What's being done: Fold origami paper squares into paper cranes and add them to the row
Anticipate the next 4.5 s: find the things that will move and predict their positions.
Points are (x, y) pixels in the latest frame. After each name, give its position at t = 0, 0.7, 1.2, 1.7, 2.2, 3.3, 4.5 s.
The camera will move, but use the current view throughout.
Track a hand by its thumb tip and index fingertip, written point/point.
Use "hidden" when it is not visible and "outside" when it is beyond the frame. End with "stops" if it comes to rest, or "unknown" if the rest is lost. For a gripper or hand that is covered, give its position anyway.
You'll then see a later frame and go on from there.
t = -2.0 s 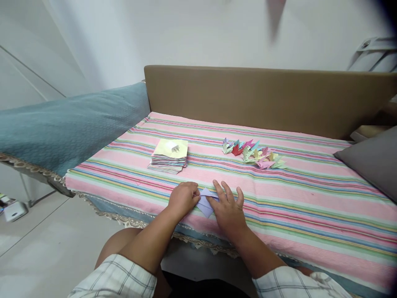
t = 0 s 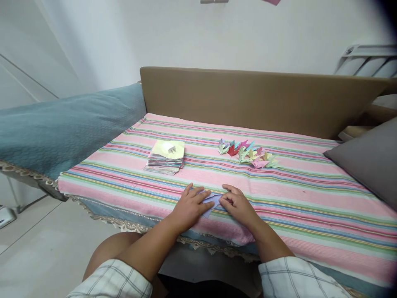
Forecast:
left hand: (205, 207)/(216, 204) (208, 210)/(216, 209) (208, 207)/(211, 205) (214, 220)/(217, 205) (215, 221)/(216, 208) (216, 218)/(218, 205) (213, 218)/(215, 201)
right hand: (222, 199)/(221, 202) (221, 200)/(222, 201) (219, 199)/(216, 193) (220, 197)/(217, 197) (223, 196)/(220, 196) (224, 198)/(221, 197) (222, 200)/(214, 197)

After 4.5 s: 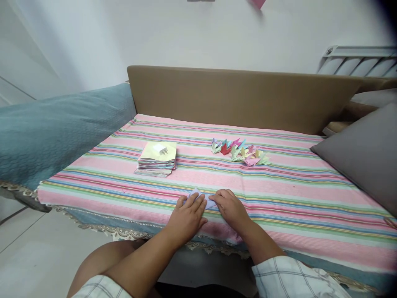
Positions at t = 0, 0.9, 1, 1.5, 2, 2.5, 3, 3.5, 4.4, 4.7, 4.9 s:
left hand: (207, 220)/(208, 202) (206, 232)/(210, 205) (205, 233)/(211, 207) (198, 230)/(209, 207) (197, 230)/(210, 208) (199, 231)/(210, 208) (198, 230)/(210, 208) (211, 232)/(211, 209) stops
right hand: (215, 201)/(208, 199) (215, 204)/(212, 200) (217, 204)/(214, 200) (221, 204)/(215, 200) (222, 204)/(218, 205) (228, 204)/(221, 206) (222, 202)/(220, 204) (222, 203)/(220, 206) (226, 207)/(214, 199) (226, 208)/(217, 202) (226, 208)/(218, 201)

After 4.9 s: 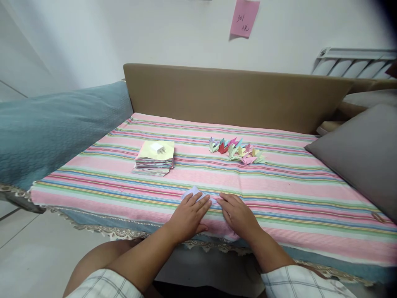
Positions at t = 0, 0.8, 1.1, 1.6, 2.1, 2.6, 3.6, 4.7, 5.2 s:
lavender folded origami paper: (202, 196) (196, 195) (194, 200) (192, 200) stops
left hand: (208, 229)/(213, 202) (206, 224)/(210, 202) (187, 197)/(189, 193) (180, 199)/(186, 192) (187, 200)/(186, 191) (185, 198)/(186, 193) (181, 195)/(184, 195) stops
right hand: (224, 206)/(215, 199) (208, 216)/(204, 197) (203, 206)/(200, 192) (201, 202)/(197, 193) (201, 204)/(198, 201) (200, 205)/(194, 198) stops

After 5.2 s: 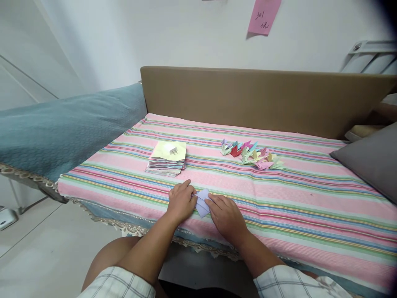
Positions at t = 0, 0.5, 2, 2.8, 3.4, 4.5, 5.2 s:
lavender folded origami paper: (202, 202) (203, 203) (202, 203) (205, 200) stops
left hand: (194, 197)/(196, 195) (197, 201)/(201, 194) (191, 199)/(192, 198) (207, 232)/(209, 204) (206, 236)/(214, 207) (207, 236)/(217, 209) (206, 237)/(217, 208)
right hand: (210, 209)/(205, 200) (211, 209)/(206, 201) (212, 210)/(205, 203) (213, 209)/(208, 206) (215, 209)/(213, 199) (228, 217)/(225, 209) (214, 223)/(212, 203)

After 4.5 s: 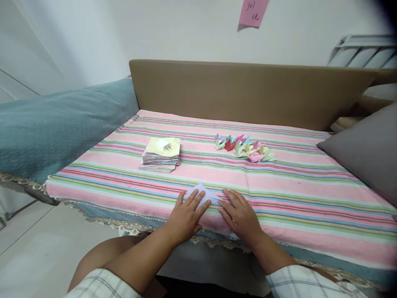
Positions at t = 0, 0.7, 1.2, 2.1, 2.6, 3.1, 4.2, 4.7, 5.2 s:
right hand: (221, 209)/(219, 202) (208, 215)/(206, 196) (210, 222)/(211, 199) (200, 222)/(203, 196) (201, 222)/(202, 198) (201, 221)/(201, 198) (213, 221)/(212, 201) (206, 222)/(208, 198) (205, 224)/(207, 197)

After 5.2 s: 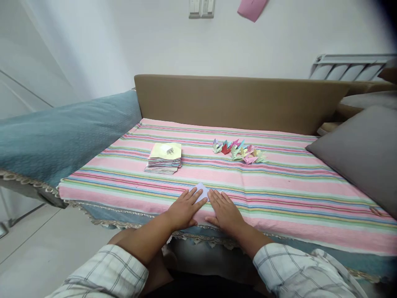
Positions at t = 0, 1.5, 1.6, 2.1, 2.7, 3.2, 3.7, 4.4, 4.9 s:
left hand: (193, 224)/(207, 200) (219, 214)/(217, 192) (223, 216)/(217, 192) (201, 216)/(195, 190) (210, 219)/(210, 192) (206, 217)/(207, 195) (198, 202)/(206, 192) (210, 186)/(207, 182) (202, 185)/(197, 170)
right hand: (205, 218)/(207, 195) (214, 217)/(211, 198) (215, 217)/(211, 198) (218, 217)/(214, 196) (218, 216)/(215, 196) (219, 201)/(216, 192) (223, 174)/(213, 176) (215, 180)/(216, 178) (213, 188)/(216, 185)

